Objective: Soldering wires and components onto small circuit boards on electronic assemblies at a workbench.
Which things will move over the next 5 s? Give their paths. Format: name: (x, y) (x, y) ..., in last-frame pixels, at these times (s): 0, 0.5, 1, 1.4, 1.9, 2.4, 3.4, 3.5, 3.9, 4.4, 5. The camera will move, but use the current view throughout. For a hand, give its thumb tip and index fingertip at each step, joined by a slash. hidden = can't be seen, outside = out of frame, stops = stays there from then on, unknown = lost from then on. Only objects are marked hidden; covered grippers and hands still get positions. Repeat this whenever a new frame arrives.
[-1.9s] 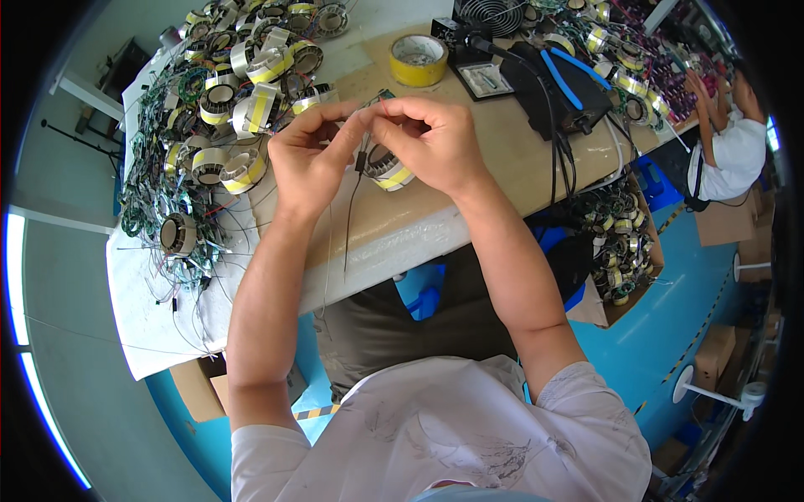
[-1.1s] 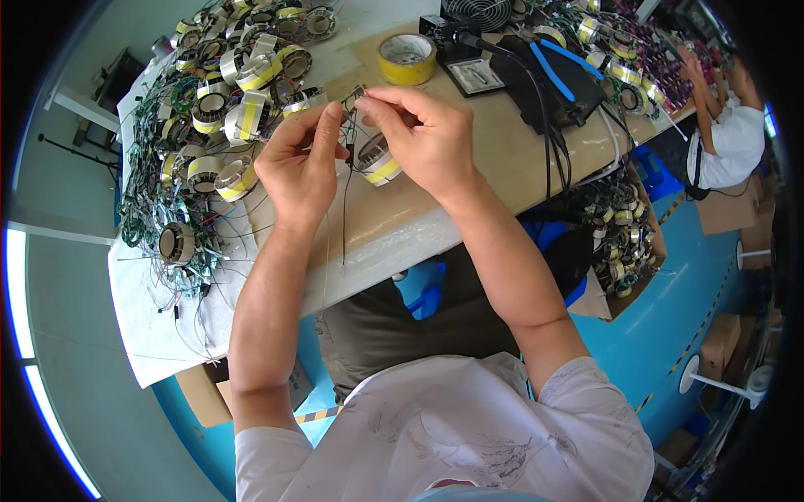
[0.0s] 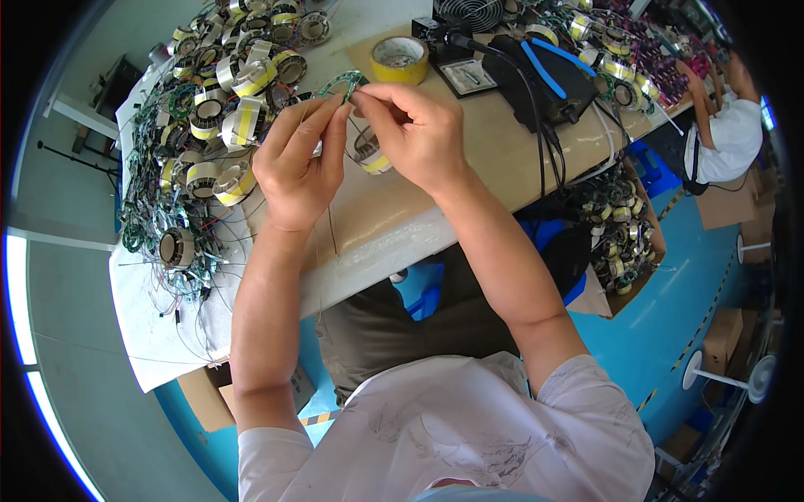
yellow-taped stator with wired green circuit board: (368, 143) (385, 129) stops
black soldering iron: (474, 45) (474, 45) (474, 45) (474, 45) (474, 45) (474, 45) (510, 92) (483, 122) (466, 152) stops
left hand: (341, 111)/(336, 101) (368, 127)/(369, 111) (371, 128)/(369, 107) (308, 97)/(301, 98) (331, 115)/(326, 116) (347, 115)/(347, 111) (348, 119)/(348, 113) (344, 120)/(344, 114) (338, 120)/(339, 114) (337, 118)/(340, 117) (343, 123)/(343, 117)
right hand: (363, 100)/(368, 96) (404, 86)/(406, 93) (389, 94)/(382, 87) (390, 95)/(386, 86) unknown

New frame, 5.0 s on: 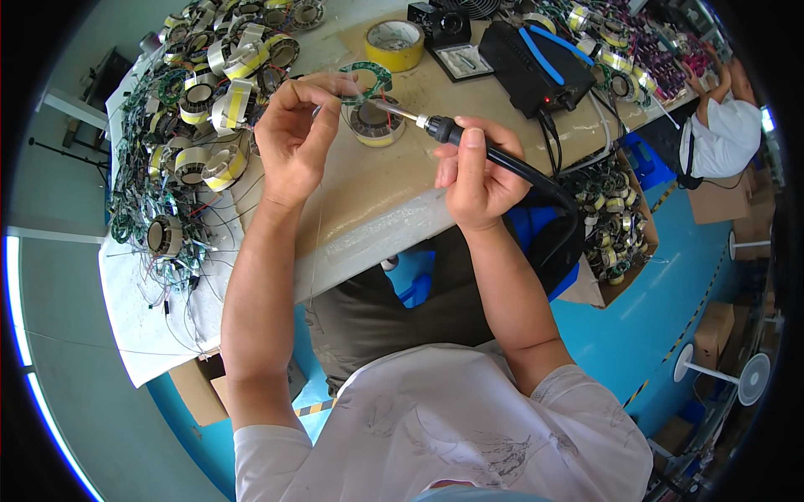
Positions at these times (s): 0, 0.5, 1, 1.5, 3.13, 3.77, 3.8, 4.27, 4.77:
yellow-taped stator with wired green circuit board: (376, 109) (376, 108) (371, 109) (363, 120) (377, 108) stops
black soldering iron: (457, 134) (467, 130) (442, 84) (376, 67) (474, 117) stops
left hand: (336, 105)/(336, 98) (337, 103)/(335, 96) (339, 104)/(339, 102) (341, 103)/(339, 95) (344, 103)/(348, 99) stops
right hand: (458, 132)/(461, 122) (471, 126)/(471, 116) (422, 77)/(418, 52) (370, 98)/(355, 81) (500, 115)/(482, 105) stops

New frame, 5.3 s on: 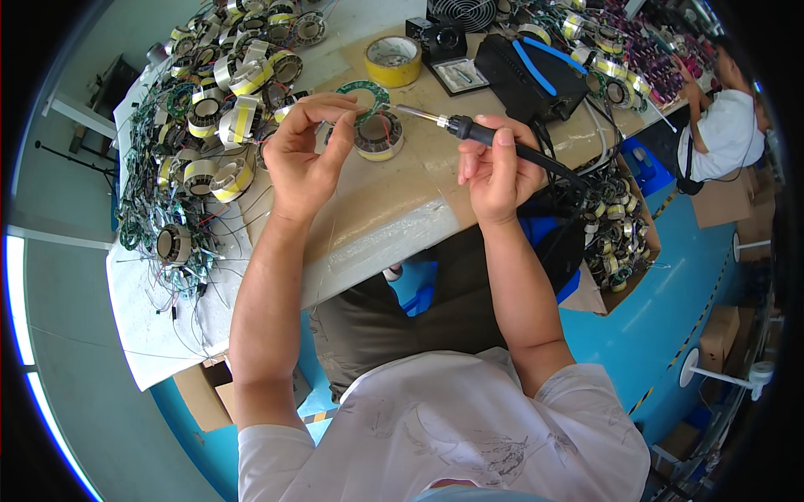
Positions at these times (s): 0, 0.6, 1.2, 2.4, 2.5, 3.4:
black soldering iron: (474, 131) (491, 81) (478, 50) hidden hidden hidden
yellow-taped metal stator: hidden hidden hidden (279, 119) (279, 119) (351, 106)
left hand: (347, 118)/(352, 114) (349, 119)/(346, 113) (342, 123)/(340, 119) (377, 151)/(382, 162) (376, 141)/(369, 161) (344, 125)/(327, 100)
right hand: (502, 130)/(484, 120) (480, 77)/(478, 67) (365, 148)/(385, 141) (393, 15)/(389, 6) (359, 73)/(353, 46) (368, 112)/(378, 88)

